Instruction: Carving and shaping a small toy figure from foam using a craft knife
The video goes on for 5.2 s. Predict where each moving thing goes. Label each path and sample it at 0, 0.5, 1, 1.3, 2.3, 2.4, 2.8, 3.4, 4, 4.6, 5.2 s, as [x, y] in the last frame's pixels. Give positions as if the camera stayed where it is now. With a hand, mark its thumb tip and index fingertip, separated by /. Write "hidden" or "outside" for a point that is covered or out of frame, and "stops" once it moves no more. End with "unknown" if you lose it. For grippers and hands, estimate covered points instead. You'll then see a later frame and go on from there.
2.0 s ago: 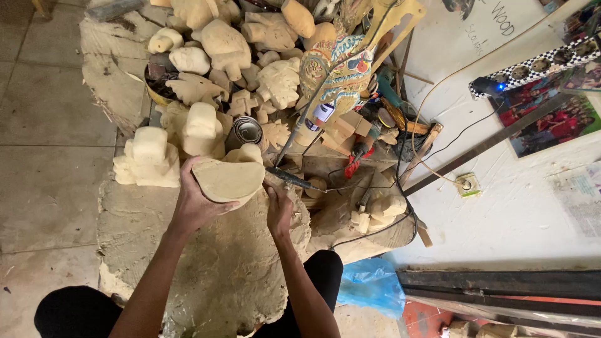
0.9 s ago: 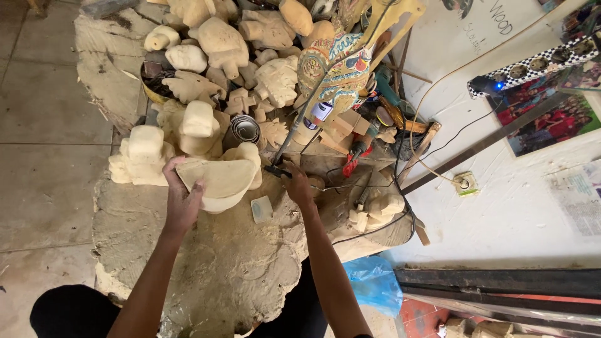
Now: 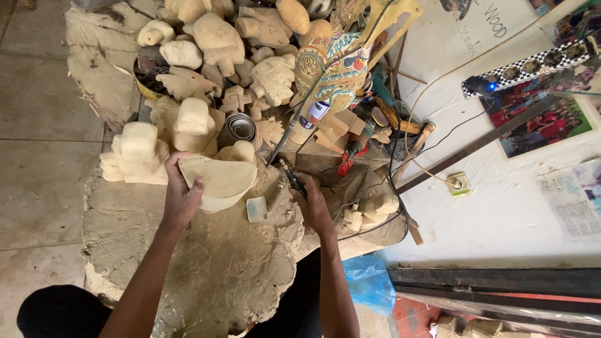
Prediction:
black corded rotary carving tool: [294, 181] [287, 195] [279, 190] [269, 187] stops
left hand: [200, 182]/[186, 158] [199, 169]/[198, 140] [205, 165]/[193, 160] [216, 167]/[200, 158] [205, 166]/[188, 158] [205, 166]/[188, 158] [205, 167]/[188, 159] [207, 171]/[191, 162] stops
right hand: [288, 192]/[293, 177] [283, 212]/[285, 192] [286, 214]/[288, 189] [273, 207]/[275, 177] [275, 209]/[276, 176] [275, 210]/[277, 178] [266, 202]/[268, 184] [265, 189]/[266, 178] [264, 190]/[266, 178] [263, 188]/[262, 179] [264, 187]/[261, 184]

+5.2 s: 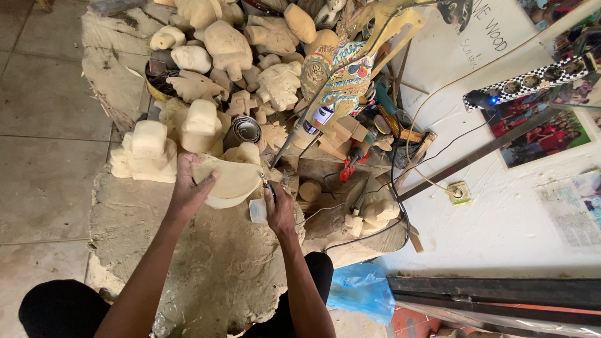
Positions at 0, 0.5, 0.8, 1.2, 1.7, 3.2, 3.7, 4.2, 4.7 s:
right hand: [267, 188]/[264, 185] [268, 193]/[266, 191] [270, 191]/[268, 190] [269, 195]/[267, 194] [265, 199]/[264, 199] [264, 198]/[259, 193] [270, 189]/[264, 185] [272, 186]/[267, 184] [270, 190]/[264, 189]

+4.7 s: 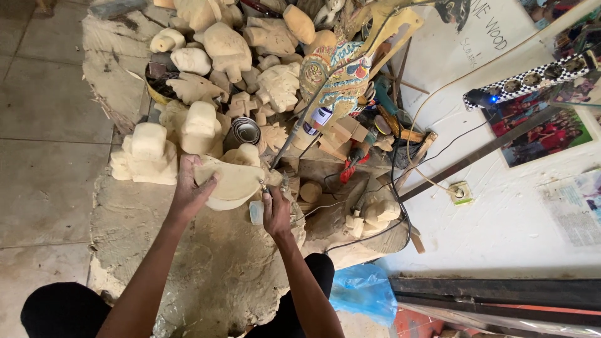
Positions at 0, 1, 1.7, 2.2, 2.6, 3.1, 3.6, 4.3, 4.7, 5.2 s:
black corded rotary carving tool: [268, 194] [273, 197] [273, 198] [273, 197] [271, 200] [269, 201] [270, 203] [272, 206] [272, 205] [275, 200]
left hand: [212, 172]/[199, 163] [218, 174]/[202, 165] [220, 173]/[202, 167] [219, 175]/[202, 169] [229, 178]/[210, 170] stops
right hand: [268, 192]/[263, 192] [266, 196]/[267, 192] [268, 196]/[268, 195] [267, 198]/[270, 196] [267, 199]/[268, 201] [266, 202]/[267, 205] [265, 201]/[266, 208] [263, 208]/[266, 211] [260, 205]/[262, 205] [265, 199]/[268, 199]

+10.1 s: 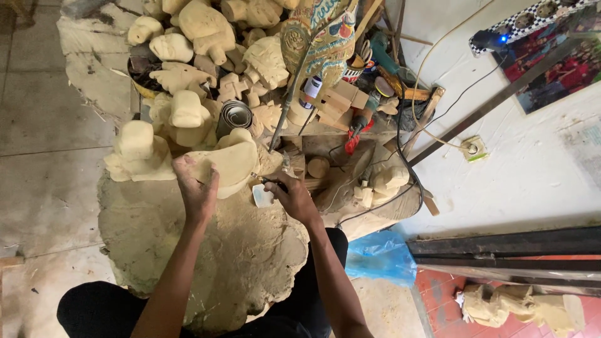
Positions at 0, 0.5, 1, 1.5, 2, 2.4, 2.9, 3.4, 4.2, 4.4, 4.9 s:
black corded rotary carving tool: [277, 184] [274, 185] [275, 182] [272, 183] [271, 182] [269, 183] [268, 182] [265, 188] [272, 183] [269, 185] [265, 187]
right hand: [266, 185]/[265, 181] [261, 185]/[260, 181] [263, 181]/[263, 180] [262, 182]/[263, 184] [265, 179]/[263, 179] [260, 179]/[258, 176] [259, 180]/[258, 182] [256, 184]/[256, 187] [257, 186]/[258, 180] [254, 189]/[254, 182] [249, 191]/[249, 184]

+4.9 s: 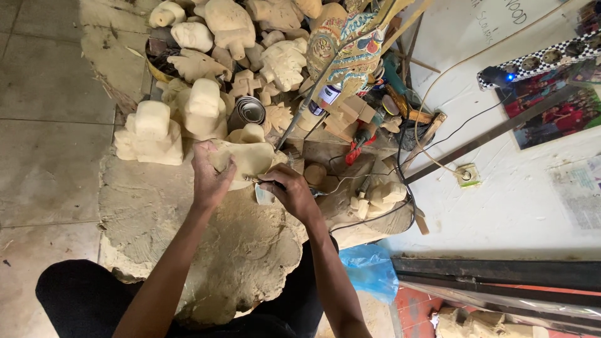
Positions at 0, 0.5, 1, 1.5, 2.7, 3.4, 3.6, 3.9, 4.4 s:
black corded rotary carving tool: [275, 184] [276, 185] [277, 185] [284, 182] [292, 168] [295, 164] [295, 164] [291, 174] [289, 176]
right hand: [259, 185]/[259, 179] [262, 186]/[262, 180] [264, 187]/[264, 182] [271, 179]/[273, 175] [280, 164]/[281, 159] [282, 159]/[283, 153] [282, 160]/[283, 154] [277, 171]/[278, 166] [274, 174]/[276, 167]

